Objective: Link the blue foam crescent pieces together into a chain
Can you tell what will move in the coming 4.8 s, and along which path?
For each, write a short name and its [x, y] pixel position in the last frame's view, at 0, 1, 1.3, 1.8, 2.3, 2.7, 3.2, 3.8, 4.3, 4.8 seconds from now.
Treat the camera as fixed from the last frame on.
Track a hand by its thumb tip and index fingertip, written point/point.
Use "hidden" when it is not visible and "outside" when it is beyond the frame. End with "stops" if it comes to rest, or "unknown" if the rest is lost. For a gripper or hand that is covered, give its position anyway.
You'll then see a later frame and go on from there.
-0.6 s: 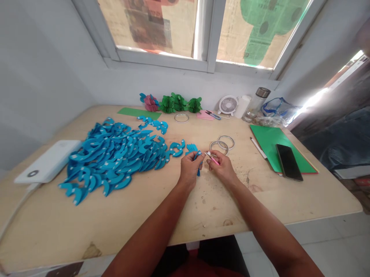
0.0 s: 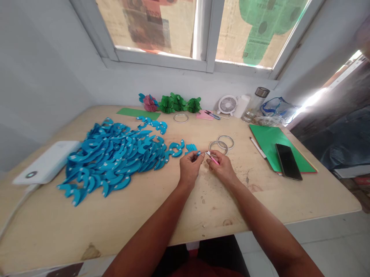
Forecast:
pink thread snips: [213, 158] [215, 157] [218, 155] [220, 154] [219, 154] [218, 155] [219, 154] [219, 154] [224, 152] [222, 152]
right hand: [207, 161]/[206, 154] [210, 157]/[208, 153] [212, 155]/[210, 151] [212, 154]/[212, 157] [211, 156]/[213, 159] [213, 156]/[213, 159] [213, 155]/[213, 158] [211, 153]/[216, 162] [216, 150]/[220, 158] [213, 154]/[213, 150]

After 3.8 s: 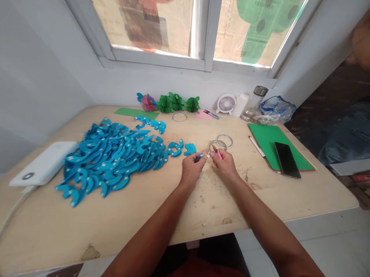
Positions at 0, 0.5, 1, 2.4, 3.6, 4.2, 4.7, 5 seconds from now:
pink thread snips: [218, 153] [223, 151] [221, 151] [219, 152] [222, 150] [209, 160] [208, 164] [209, 164]
linked blue foam crescents: [198, 158] [197, 159] [198, 158] [198, 162] [197, 162] [194, 165] [197, 165] [197, 165]
left hand: [207, 156]/[204, 162] [206, 156]/[204, 161] [207, 156]/[205, 162] [210, 157]/[207, 158] [209, 156]/[205, 156] [191, 144]/[201, 150] [191, 143]/[204, 147] [193, 144]/[203, 146]
right hand: [210, 153]/[215, 161] [215, 149]/[219, 157] [212, 153]/[212, 149] [209, 156]/[211, 150] [215, 150]/[214, 149] [204, 163]/[200, 163] [200, 167]/[198, 170] [200, 166]/[199, 172]

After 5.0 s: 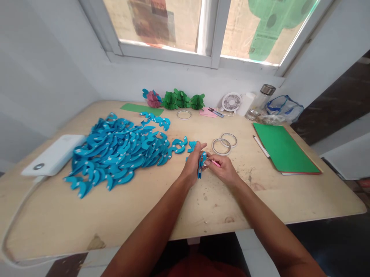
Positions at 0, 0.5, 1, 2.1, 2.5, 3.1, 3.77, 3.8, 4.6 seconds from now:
pink thread snips: [213, 162] [215, 161] [215, 160] [229, 149] [228, 149] [229, 149] [229, 150] [229, 150] [224, 158]
linked blue foam crescents: [201, 163] [203, 165] [204, 167] [212, 154] [208, 154] [210, 156] [206, 152] stops
left hand: [198, 142]/[208, 144] [200, 142]/[207, 143] [201, 143]/[207, 144] [212, 152]/[211, 147] [212, 153]/[211, 150] [217, 159]/[215, 157] [212, 153]/[209, 154] [212, 153]/[209, 154] [210, 151]/[206, 158]
right hand: [205, 164]/[203, 169] [206, 161]/[203, 165] [207, 159]/[206, 166] [222, 148]/[219, 155] [221, 149]/[218, 156] [221, 148]/[220, 156] [222, 148]/[216, 152] [222, 149]/[216, 153] [217, 157]/[211, 154]

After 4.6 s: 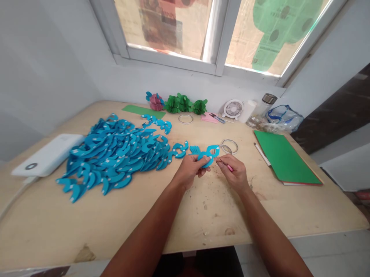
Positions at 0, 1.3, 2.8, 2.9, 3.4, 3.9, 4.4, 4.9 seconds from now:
pink thread snips: [227, 165] [221, 167] [226, 160] [227, 159] [228, 157] [227, 159] [225, 164] [222, 165]
right hand: [219, 164]/[214, 161] [218, 166]/[211, 158] [218, 160]/[213, 160] [219, 159]/[213, 160] [221, 157]/[215, 159] [221, 159]/[218, 168] [218, 162]/[212, 159] [217, 166]/[212, 156]

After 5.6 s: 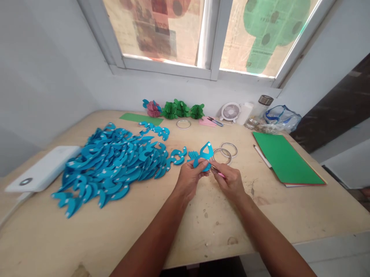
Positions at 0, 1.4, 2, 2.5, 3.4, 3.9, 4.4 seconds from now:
pink thread snips: [219, 172] [227, 163] [229, 162] [231, 161] [231, 158] [232, 159] [235, 159]
linked blue foam crescents: [205, 157] [212, 160] [216, 163] [218, 163] [221, 168] [220, 168] [220, 177]
left hand: [210, 162]/[207, 163] [215, 166]/[213, 168] [219, 168]/[218, 172] [221, 170]/[219, 170] [219, 173]/[223, 162] [219, 169]/[223, 170] [221, 171]/[225, 177]
right hand: [215, 173]/[208, 162] [220, 163]/[220, 171] [222, 161]/[222, 168] [221, 160]/[222, 169] [227, 158]/[228, 169] [225, 158]/[227, 168] [226, 158]/[230, 166]

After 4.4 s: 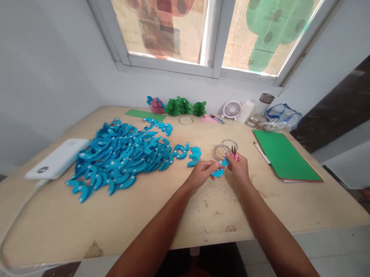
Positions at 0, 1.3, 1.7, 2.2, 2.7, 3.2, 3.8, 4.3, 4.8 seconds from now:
pink thread snips: [234, 154] [224, 158] [223, 159] [224, 158] stops
linked blue foam crescents: [220, 169] [173, 148] stops
blue foam crescent: hidden [197, 152] [197, 152] [197, 152] [197, 152] [197, 152] [199, 151] [208, 161] [208, 161]
left hand: [220, 164]/[224, 170] [212, 163]/[208, 166] [211, 163]/[208, 165] [214, 165]/[211, 166] [199, 159]/[199, 161] [195, 159]/[195, 158] [194, 157]/[196, 155] [204, 163]/[210, 159] [208, 162]/[212, 161]
right hand: [226, 152]/[229, 160] [216, 159]/[214, 158] [215, 160]/[213, 165] [216, 160]/[216, 166] [218, 157]/[216, 163] stops

